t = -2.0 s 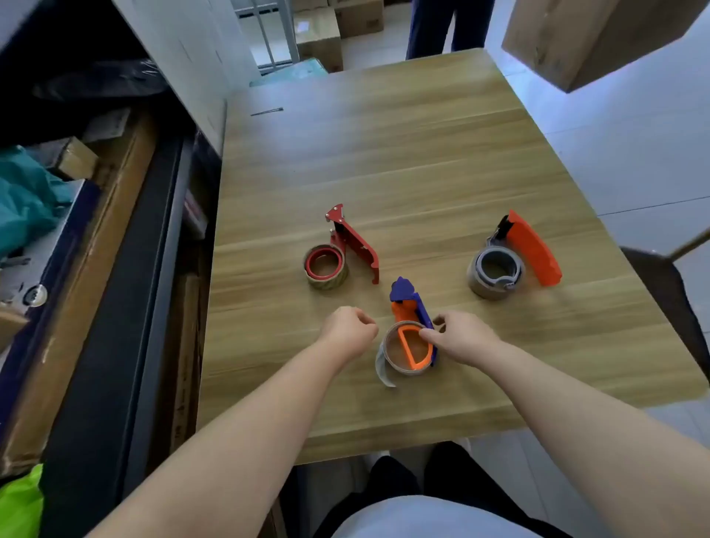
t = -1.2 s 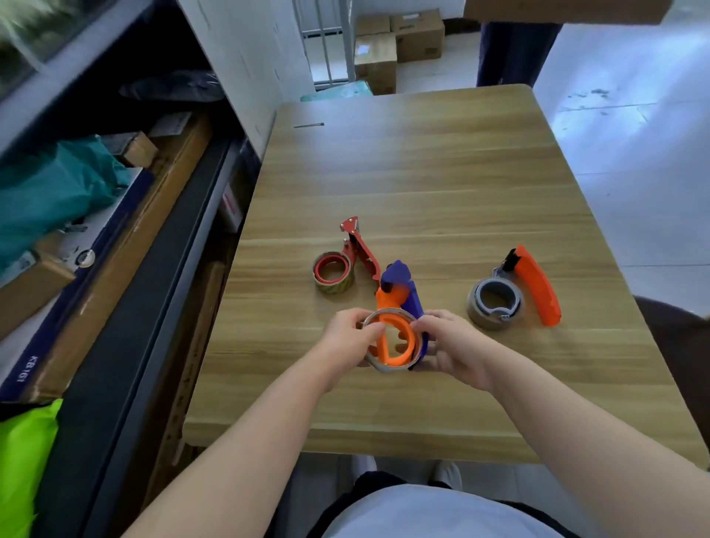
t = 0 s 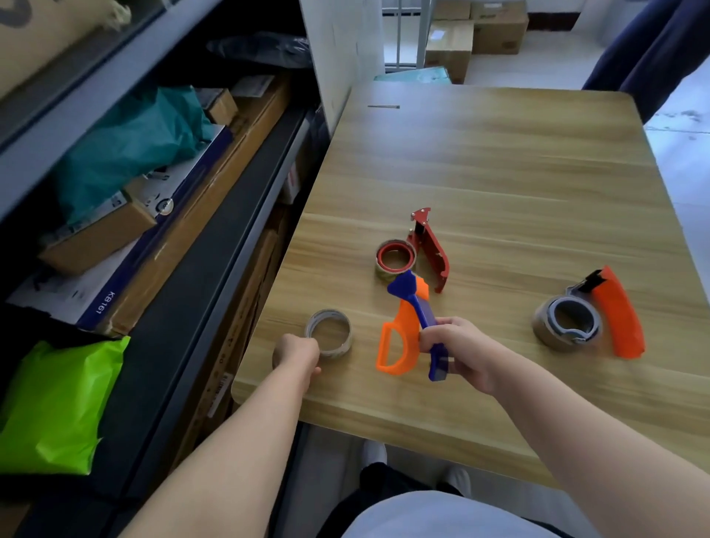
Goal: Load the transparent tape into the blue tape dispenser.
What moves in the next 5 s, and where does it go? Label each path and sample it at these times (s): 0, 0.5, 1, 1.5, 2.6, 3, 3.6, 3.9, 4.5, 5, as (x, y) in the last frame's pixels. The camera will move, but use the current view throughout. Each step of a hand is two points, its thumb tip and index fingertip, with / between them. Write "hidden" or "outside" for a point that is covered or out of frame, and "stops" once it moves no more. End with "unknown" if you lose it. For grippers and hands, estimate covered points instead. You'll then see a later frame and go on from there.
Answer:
blue and orange tape dispenser: (414, 317) (361, 339) outside hidden hidden hidden hidden hidden hidden hidden
left hand: (306, 348)/(300, 343) (294, 362)/(300, 351) outside unknown
right hand: (412, 351)/(412, 335) (363, 354)/(364, 345) outside unknown

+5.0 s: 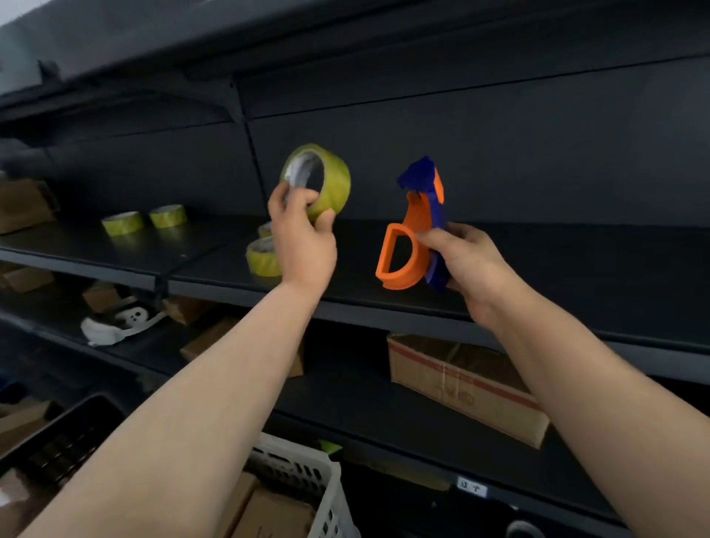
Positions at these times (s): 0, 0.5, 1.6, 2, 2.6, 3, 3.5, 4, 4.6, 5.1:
blue and orange tape dispenser: (420, 222) outside hidden hidden hidden hidden hidden hidden hidden hidden
yellowish transparent tape roll: (316, 182) (630, 275) hidden hidden hidden hidden hidden hidden hidden hidden
left hand: (323, 215)/(319, 202) (606, 329)/(614, 306) unknown
right hand: (414, 232)/(421, 229) outside unknown

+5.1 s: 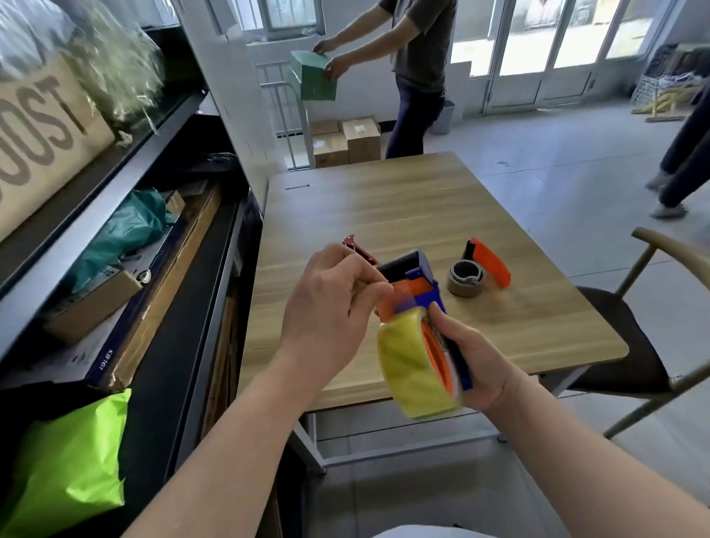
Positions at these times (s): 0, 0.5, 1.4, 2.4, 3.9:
blue and orange tape dispenser: (419, 302) (436, 298) (466, 288) (467, 318) (458, 244)
yellowish transparent tape roll: (419, 363) (463, 355) (502, 346) (520, 383) (424, 274)
left hand: (386, 280)/(380, 284) (398, 225)/(395, 233) (419, 227)/(420, 237) (421, 216)/(420, 224) (425, 252)/(420, 242)
right hand: (432, 315)/(386, 326) (456, 299)/(400, 323) (480, 290)/(421, 319) (468, 295)/(424, 302) (453, 274)/(440, 247)

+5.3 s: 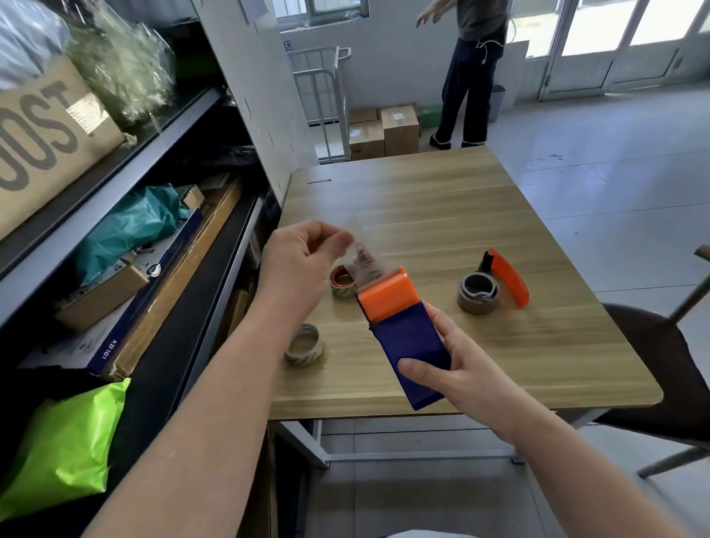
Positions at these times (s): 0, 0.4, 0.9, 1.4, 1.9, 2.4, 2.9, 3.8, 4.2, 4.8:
blue and orange tape dispenser: (402, 331) (397, 333) (425, 319) (428, 317) (407, 354) (432, 314) (424, 305) (430, 305) (423, 305) (426, 309)
left hand: (351, 234)/(354, 237) (339, 212)/(341, 215) (404, 289)/(411, 276) (395, 240)/(392, 244) (317, 201)/(323, 209) (413, 295)/(415, 305) (405, 260)/(397, 280) (413, 280)/(395, 265) (418, 283)/(385, 253) (411, 281)/(382, 243)
right hand: (398, 364)/(405, 300) (392, 364)/(397, 303) (416, 331)/(405, 301) (407, 324)/(405, 297) (398, 379)/(390, 335) (439, 283)/(402, 300) (430, 295)/(415, 279) (419, 295)/(425, 271) (452, 267)/(418, 274) (409, 321)/(420, 279)

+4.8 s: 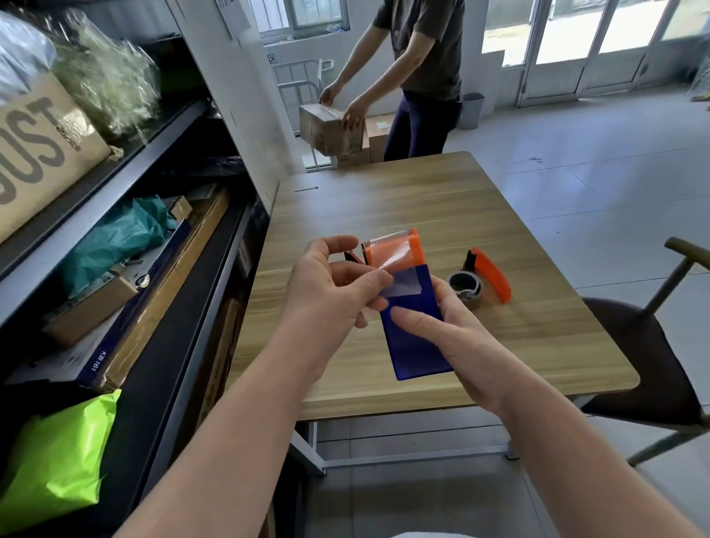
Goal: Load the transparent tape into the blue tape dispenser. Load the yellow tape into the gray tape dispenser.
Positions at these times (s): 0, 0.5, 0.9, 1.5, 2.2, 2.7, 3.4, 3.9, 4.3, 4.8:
blue and orange tape dispenser: (407, 302) (407, 296) (413, 299) (399, 294) (401, 276) (352, 326) (440, 297) (525, 296) (559, 313) (551, 309)
yellowish transparent tape roll: hidden hidden hidden hidden hidden hidden (418, 324) (519, 311) (545, 328) (542, 331)
left hand: (390, 275)/(363, 241) (395, 274)/(370, 241) (404, 279)/(376, 248) (385, 272)/(355, 239) (361, 260)/(328, 246) (340, 286)/(357, 305) (412, 310)/(416, 315) (491, 299)/(476, 299) (511, 301)/(505, 303) (480, 287)/(478, 287)
right hand: (391, 312)/(402, 274) (410, 282)/(403, 266) (406, 279)/(402, 269) (397, 289)/(394, 265) (407, 262)/(399, 249) (334, 358)/(343, 311) (432, 304)/(423, 304) (523, 317)/(521, 314) (551, 326)/(562, 329) (528, 289)/(532, 274)

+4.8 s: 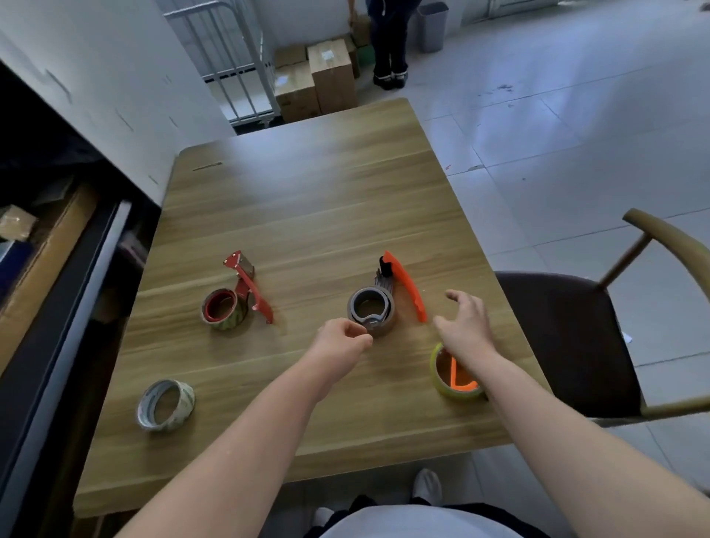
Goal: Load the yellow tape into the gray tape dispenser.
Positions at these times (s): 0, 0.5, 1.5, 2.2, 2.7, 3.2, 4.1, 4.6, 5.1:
gray tape dispenser with orange handle: (385, 293) (378, 299) (268, 384) (174, 381) (162, 394) (140, 403) (248, 374) (203, 375) (186, 373)
thin brown tape roll: (372, 313) (372, 313) (278, 408) (204, 410) (192, 420) (173, 426) (153, 407) (154, 399) (120, 437)
left hand: (369, 334)/(369, 330) (321, 346)/(320, 343) (255, 401)/(252, 390) (180, 385)/(194, 383) (174, 399)/(170, 392) (163, 393)/(161, 393) (132, 394)/(135, 395) (126, 405)/(127, 407) (152, 372)/(159, 380)
right hand: (439, 317)/(447, 292) (399, 314)/(396, 311) (299, 424)/(288, 396) (183, 434)/(203, 398) (188, 456)/(202, 396) (153, 474)/(180, 399) (272, 401)/(279, 374) (237, 404)/(234, 379) (217, 405)/(218, 379)

